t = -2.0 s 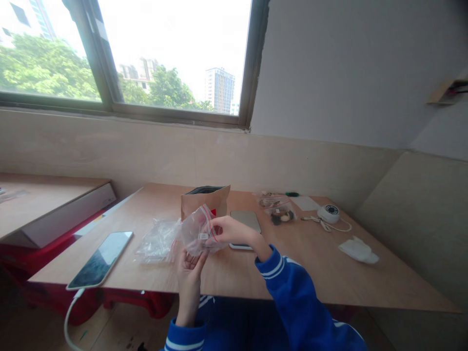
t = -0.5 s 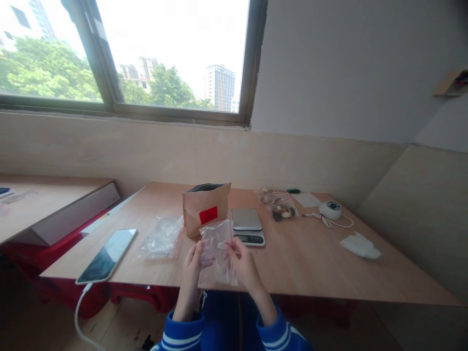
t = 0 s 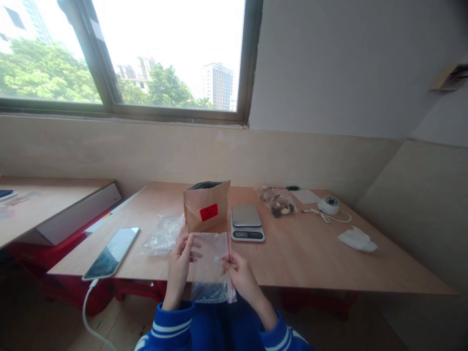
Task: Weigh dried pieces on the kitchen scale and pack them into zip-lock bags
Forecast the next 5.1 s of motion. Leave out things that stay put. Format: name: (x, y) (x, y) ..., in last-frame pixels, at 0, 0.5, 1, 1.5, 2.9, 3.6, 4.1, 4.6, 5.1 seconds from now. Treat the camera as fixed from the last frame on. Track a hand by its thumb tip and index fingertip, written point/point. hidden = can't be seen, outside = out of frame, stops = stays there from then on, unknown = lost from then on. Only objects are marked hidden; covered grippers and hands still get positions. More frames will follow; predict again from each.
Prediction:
clear zip-lock bag with red seal: (211, 267) (162, 248) (166, 232) stops
clear zip-lock bag with red seal: (282, 207) (282, 207) (279, 202) (241, 262) (249, 249) (228, 242) (224, 229) (216, 234) (216, 234)
left hand: (195, 236)/(196, 237) (163, 247)/(157, 244) (178, 226)/(174, 225) (229, 244)/(232, 251) (240, 257)/(237, 277) (220, 242)/(217, 230) (221, 231)/(222, 222) (213, 237)/(215, 231) (209, 237)/(210, 229)
right hand: (221, 258)/(220, 262) (261, 219)/(260, 214) (279, 210)/(277, 205) (243, 267)/(235, 257) (262, 237)/(259, 240) (235, 231)/(232, 229) (222, 225)/(217, 219) (218, 233)/(215, 224) (226, 227)/(225, 219)

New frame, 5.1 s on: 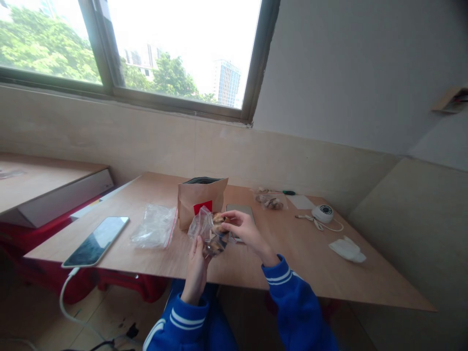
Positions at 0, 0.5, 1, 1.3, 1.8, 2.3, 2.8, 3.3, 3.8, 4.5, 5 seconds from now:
clear zip-lock bag with red seal: (208, 232) (208, 233) (204, 235) (204, 233) (202, 235) (201, 231) (202, 230) (201, 230) (199, 230) (200, 230) (192, 230)
tan dried slices: (218, 218) (216, 214) (220, 204) (210, 170) hidden hidden hidden hidden hidden hidden hidden
pale dried slices with dark edges: hidden hidden (206, 232) (205, 231) (204, 232) (201, 229) (207, 231) (214, 192) (203, 175) (203, 183) hidden
left hand: (201, 234)/(202, 226) (210, 237)/(210, 224) (206, 238)/(203, 226) (204, 238)/(201, 227) (201, 238)/(198, 228) (206, 241)/(201, 225) (209, 241)/(204, 226) (204, 239)/(200, 226) stops
right hand: (219, 226)/(219, 217) (219, 220)/(219, 213) (225, 205)/(225, 199) (213, 174)/(213, 168) (204, 185)/(200, 179) (215, 208)/(208, 211) (211, 230)/(209, 228) (216, 190)/(214, 185) (207, 175)/(202, 169) (208, 180)/(206, 179) (209, 226)/(203, 229)

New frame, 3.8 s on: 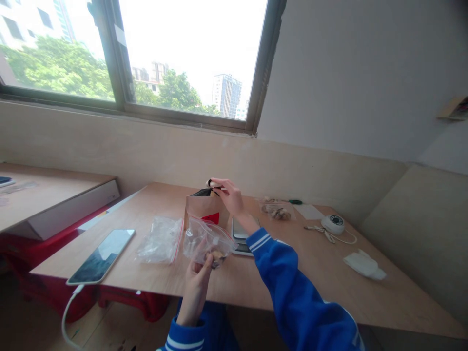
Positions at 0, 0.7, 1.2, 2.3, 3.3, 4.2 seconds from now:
clear zip-lock bag with red seal: (208, 244) (208, 243) (201, 244) (223, 240) (201, 237) (211, 243)
small brown dried pieces: (217, 258) (218, 258) (216, 254) (223, 238) (209, 183) hidden
left hand: (211, 254)/(205, 238) (211, 254)/(206, 238) (210, 255)/(208, 242) (204, 253)/(206, 246) (191, 254)/(189, 251) (199, 253)/(199, 252)
right hand: (216, 186)/(211, 180) (216, 191)/(214, 190) (218, 240)/(212, 243) (223, 248)/(224, 243) (214, 187)/(212, 188) (213, 196)/(207, 196)

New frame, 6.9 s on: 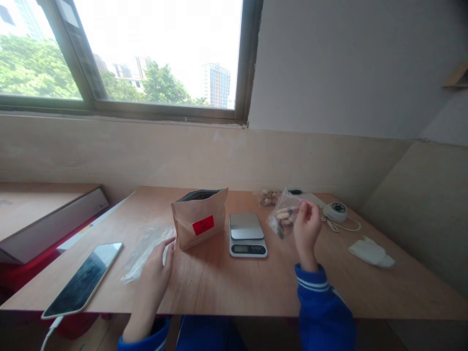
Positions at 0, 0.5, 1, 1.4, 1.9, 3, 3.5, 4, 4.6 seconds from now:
clear zip-lock bag with red seal: (286, 216) (254, 281) (234, 273) (224, 272) (223, 273) (225, 276) (224, 273) (245, 269) (209, 259)
tan dried slices: (284, 215) (255, 282) (236, 268) hidden hidden hidden hidden (244, 267) (211, 256)
left hand: (174, 247)/(178, 240) (238, 281)/(240, 278) (229, 270)/(224, 279) (224, 270)/(222, 278) (224, 271)/(222, 279) (223, 271)/(220, 287) (227, 272)/(227, 275) (216, 271)/(223, 278) (215, 272)/(208, 249)
right hand: (302, 204)/(297, 204) (272, 247)/(263, 246) (245, 259)/(245, 252) (228, 272)/(226, 278) (228, 273)/(225, 281) (226, 269)/(224, 273) (227, 271)/(228, 277) (267, 249)/(263, 249) (227, 253)/(225, 248)

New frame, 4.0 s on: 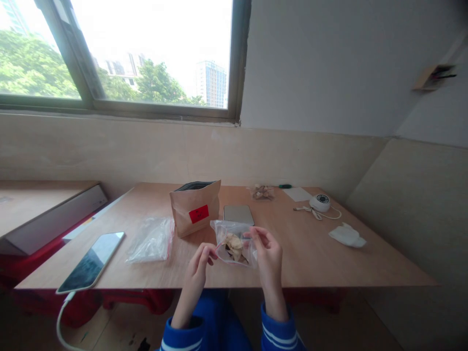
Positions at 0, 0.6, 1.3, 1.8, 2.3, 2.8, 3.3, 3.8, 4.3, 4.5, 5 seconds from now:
clear zip-lock bag with red seal: (234, 244) (204, 236) (198, 238) (198, 236) (197, 232) (194, 234) (194, 234) (194, 233) (196, 235) (195, 234) (195, 231)
tan dried slices: (234, 244) (206, 237) (207, 237) (212, 231) (214, 205) (191, 180) (197, 183) hidden hidden hidden hidden
dark dried slice: hidden hidden hidden hidden (190, 244) (187, 246) (187, 245) (190, 242) (195, 235) (198, 230) (201, 233)
left hand: (210, 247)/(216, 254) (209, 248)/(204, 233) (203, 246)/(201, 237) (198, 245)/(197, 238) (189, 243)/(190, 236) (184, 245)/(185, 237) (186, 244)/(187, 237) (187, 247)/(193, 235) (196, 245)/(197, 235) (192, 245)/(194, 234) (195, 247)/(193, 231)
right hand: (253, 227)/(251, 230) (219, 231)/(217, 228) (207, 238)/(207, 233) (211, 239)/(210, 232) (217, 205)/(215, 201) (190, 181)/(191, 175) (198, 182)/(195, 178) (206, 215)/(201, 219) (197, 240)/(194, 232) (199, 229)/(200, 223) (204, 230)/(199, 228)

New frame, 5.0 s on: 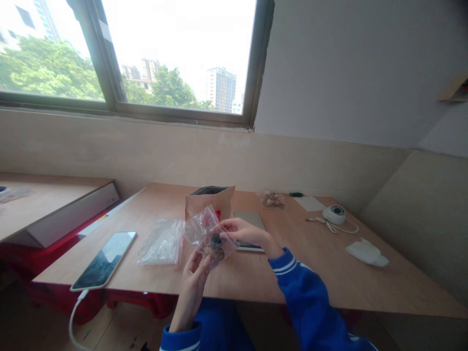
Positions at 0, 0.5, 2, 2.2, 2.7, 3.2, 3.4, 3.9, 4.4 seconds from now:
clear zip-lock bag with red seal: (209, 237) (207, 236) (204, 236) (204, 236) (204, 236) (203, 239) (201, 239) (195, 242) (208, 243)
dark dried slice: (216, 240) (215, 241) (217, 180) (210, 187) hidden hidden hidden hidden hidden
left hand: (209, 254)/(206, 237) (209, 251)/(203, 243) (197, 251)/(194, 240) (197, 251)/(195, 240) (198, 251)/(196, 240) (200, 253)/(198, 242) (197, 252)/(196, 242) (188, 254)/(186, 242) (194, 256)/(199, 242)
right hand: (220, 237)/(213, 234) (223, 246)/(208, 239) (216, 186)/(218, 176) (217, 187)/(215, 189) (220, 198)/(215, 205) (201, 249)/(199, 242) (204, 241)/(207, 238) (218, 189)/(216, 188) (214, 242)/(216, 244)

